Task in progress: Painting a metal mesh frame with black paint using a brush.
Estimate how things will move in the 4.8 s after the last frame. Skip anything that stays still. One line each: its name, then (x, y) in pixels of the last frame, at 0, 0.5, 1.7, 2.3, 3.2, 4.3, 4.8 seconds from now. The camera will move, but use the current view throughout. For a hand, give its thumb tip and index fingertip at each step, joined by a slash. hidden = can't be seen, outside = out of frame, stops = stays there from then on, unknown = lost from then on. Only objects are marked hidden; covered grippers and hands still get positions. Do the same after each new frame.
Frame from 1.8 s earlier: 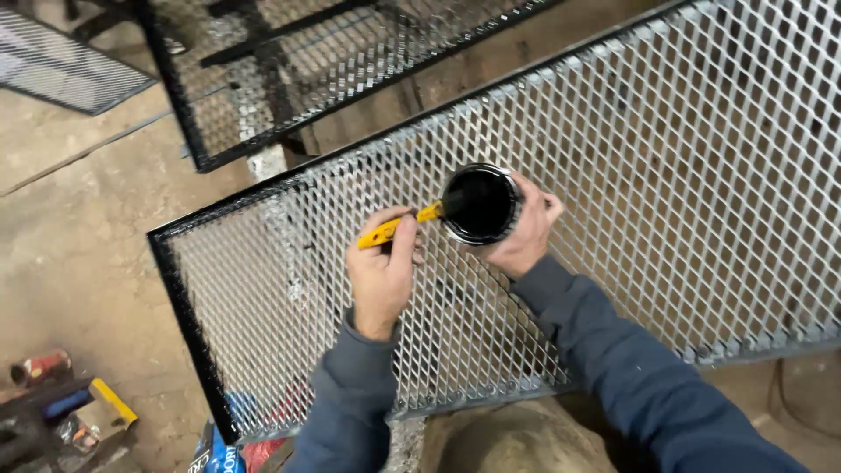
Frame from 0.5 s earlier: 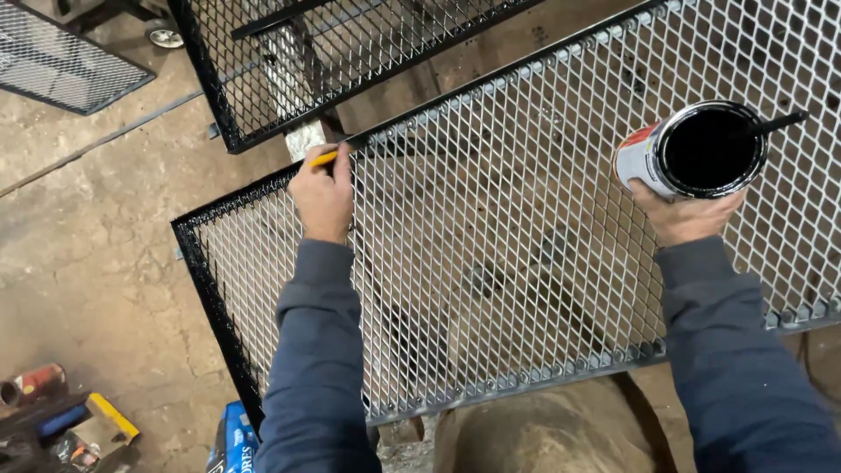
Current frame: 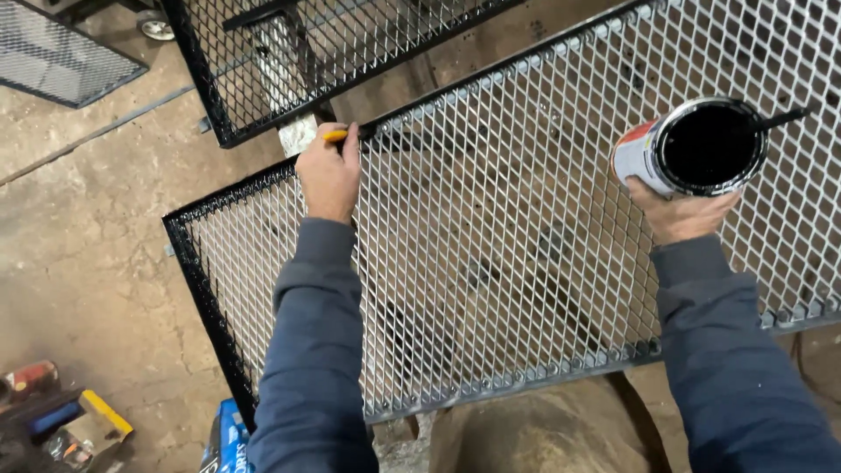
yellow-handled paintbrush: (344, 134) (349, 133) (349, 130) (340, 117) (328, 181) (344, 170) (469, 155)
open can of black paint with stir stick: (692, 150) (695, 150) (697, 153) (697, 149) (710, 149) (710, 157) (667, 166)
left hand: (353, 128)/(343, 132) (360, 129)/(349, 133) (362, 125)/(347, 129) (360, 119)/(344, 122) (330, 184)/(323, 169) (351, 159)/(348, 155) (461, 157)/(459, 142)
right hand: (631, 188)/(738, 176) (633, 188)/(739, 180) (637, 189)/(747, 161) (634, 191)/(747, 168) (648, 192)/(759, 176) (650, 193)/(761, 174) (608, 195)/(701, 154)

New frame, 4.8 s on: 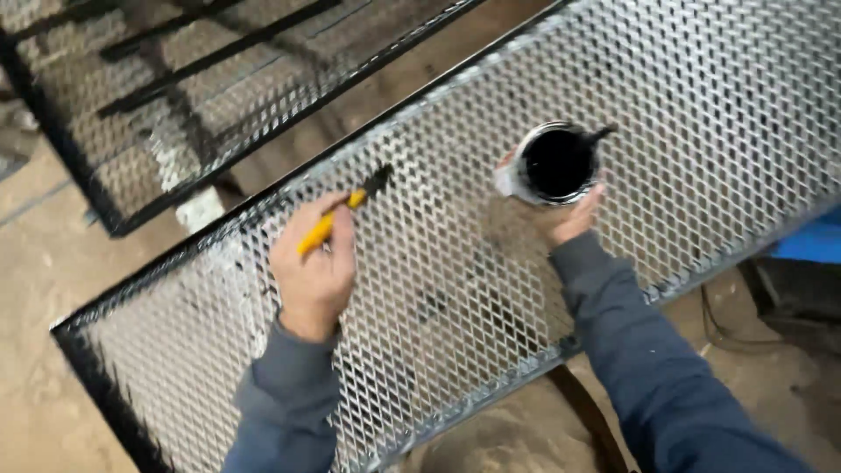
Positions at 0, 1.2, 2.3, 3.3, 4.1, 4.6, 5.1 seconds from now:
yellow-handled paintbrush: (348, 205) (545, 137) (403, 209) (266, 195) (290, 172) (280, 167) (269, 177)
open can of black paint with stir stick: (552, 164) (536, 164) (561, 153) (560, 151) (566, 154) (570, 152) (573, 144)
left hand: (341, 209)/(337, 196) (562, 139)/(549, 131) (357, 213)/(378, 218) (275, 191)/(264, 188) (303, 163)/(290, 171) (296, 160)/(282, 165) (283, 171)/(273, 174)
right hand: (513, 200)/(574, 149) (507, 205)/(561, 137) (520, 195)/(589, 148) (520, 195)/(598, 173) (528, 192)/(601, 168) (530, 191)/(592, 154) (530, 191)/(593, 145)

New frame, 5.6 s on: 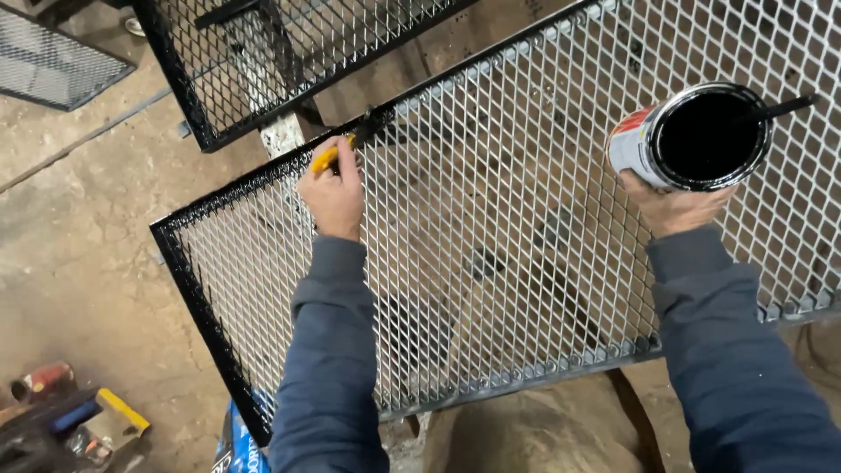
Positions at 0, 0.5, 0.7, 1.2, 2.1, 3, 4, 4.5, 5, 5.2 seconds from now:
yellow-handled paintbrush: (346, 143) (339, 131) (338, 130) (357, 157) (341, 177) (347, 171) (317, 179) (315, 179) (449, 141) (572, 168)
open can of black paint with stir stick: (694, 139) (696, 137) (697, 137) (691, 146) (706, 145) (718, 145) (720, 145) (715, 137) (644, 152) (624, 164)
left hand: (338, 144)/(340, 139) (349, 124)/(345, 130) (345, 124)/(341, 126) (359, 159)/(356, 149) (349, 183)/(340, 166) (354, 170)/(342, 156) (324, 165)/(325, 172) (322, 169)/(321, 180) (455, 151)/(447, 128) (558, 181)/(547, 157)
right hand: (622, 181)/(723, 140) (626, 176)/(728, 142) (625, 179)/(726, 146) (621, 179)/(725, 151) (632, 185)/(747, 160) (644, 185)/(759, 153) (649, 187)/(757, 158) (644, 178)/(762, 153) (588, 186)/(693, 148) (573, 192)/(675, 145)

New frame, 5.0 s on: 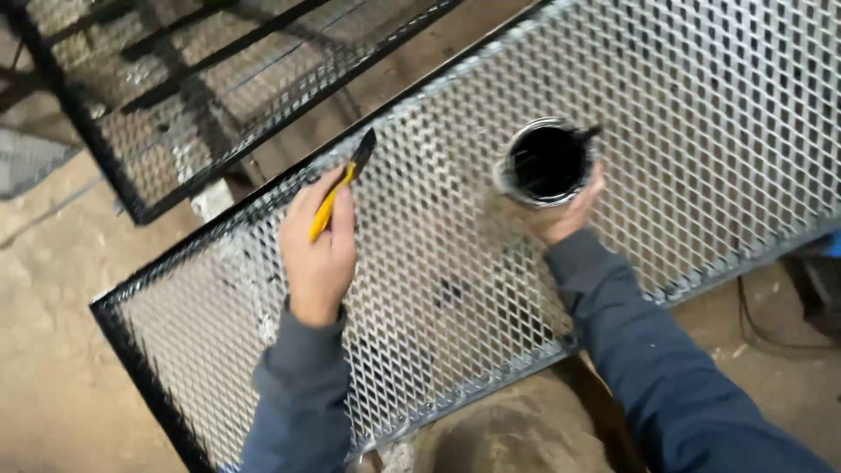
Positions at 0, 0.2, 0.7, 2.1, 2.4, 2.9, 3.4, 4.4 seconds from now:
yellow-handled paintbrush: (343, 183) (433, 191) (513, 165) (411, 211) (293, 213) (284, 183) (289, 177) (329, 129)
open can of black paint with stir stick: (544, 163) (523, 177) (503, 184) (534, 167) (552, 154) (544, 166) (535, 167) (536, 169)
left hand: (349, 190)/(341, 171) (424, 204)/(409, 186) (515, 177)/(509, 164) (368, 219)/(387, 222) (276, 232)/(285, 218) (282, 180)/(279, 177) (295, 170)/(289, 168) (340, 127)/(320, 137)
right hand: (507, 199)/(580, 154) (489, 207)/(555, 155) (487, 209)/(549, 154) (498, 201)/(572, 151) (514, 198)/(588, 150) (501, 204)/(564, 164) (493, 207)/(559, 160) (492, 209)/(553, 158)

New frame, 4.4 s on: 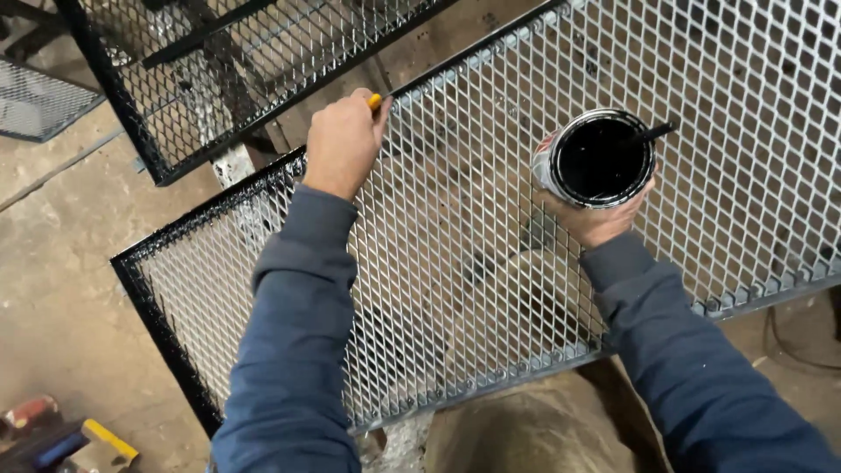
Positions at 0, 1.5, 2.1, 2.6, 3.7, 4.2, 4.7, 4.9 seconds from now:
yellow-handled paintbrush: (376, 101) (435, 149) (599, 145) (590, 139) (541, 154) (339, 177) (356, 112) (371, 103)
left hand: (388, 99)/(365, 109) (427, 145)/(426, 137) (630, 145)/(612, 140) (619, 140)/(598, 135) (536, 164)/(536, 151) (326, 179)/(332, 174) (366, 101)/(363, 99) (381, 96)/(373, 95)
right hand: (540, 198)/(621, 150) (530, 197)/(581, 141) (552, 182)/(628, 133) (549, 186)/(628, 133) (539, 187)/(623, 142) (541, 196)/(610, 139) (542, 191)/(612, 145) (542, 189)/(631, 151)

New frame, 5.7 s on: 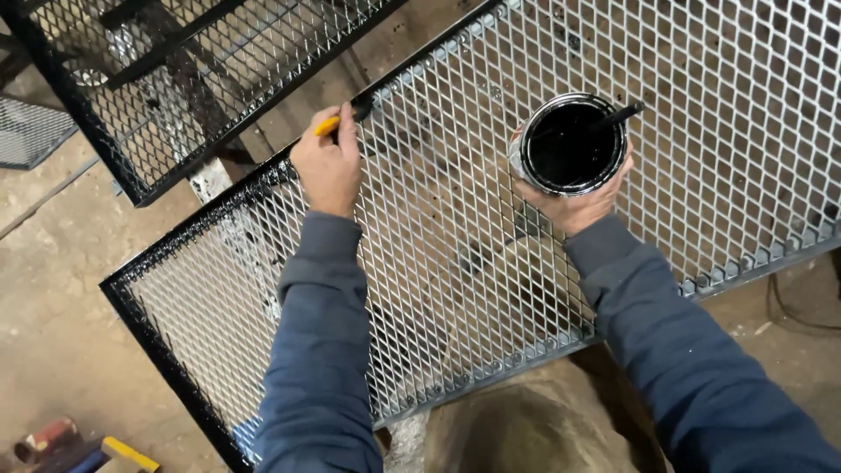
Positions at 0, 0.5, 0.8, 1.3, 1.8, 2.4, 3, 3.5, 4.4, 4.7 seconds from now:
yellow-handled paintbrush: (342, 118) (324, 135) (313, 139) (281, 158) (280, 159) (318, 181) (362, 161) (335, 149) (275, 207) (351, 143)
left hand: (344, 109)/(339, 112) (316, 129)/(319, 128) (315, 128)/(313, 129) (285, 152)/(287, 147) (283, 152)/(284, 153) (320, 181)/(314, 171) (366, 168)/(352, 147) (337, 164)/(327, 142) (284, 205)/(269, 192) (341, 152)/(339, 139)
right hand: (517, 187)/(586, 136) (516, 188)/(573, 135) (519, 192)/(581, 142) (520, 188)/(609, 164) (527, 189)/(613, 166) (527, 189)/(620, 169) (527, 192)/(615, 167) (528, 190)/(609, 160) (530, 184)/(613, 155) (529, 185)/(597, 136)

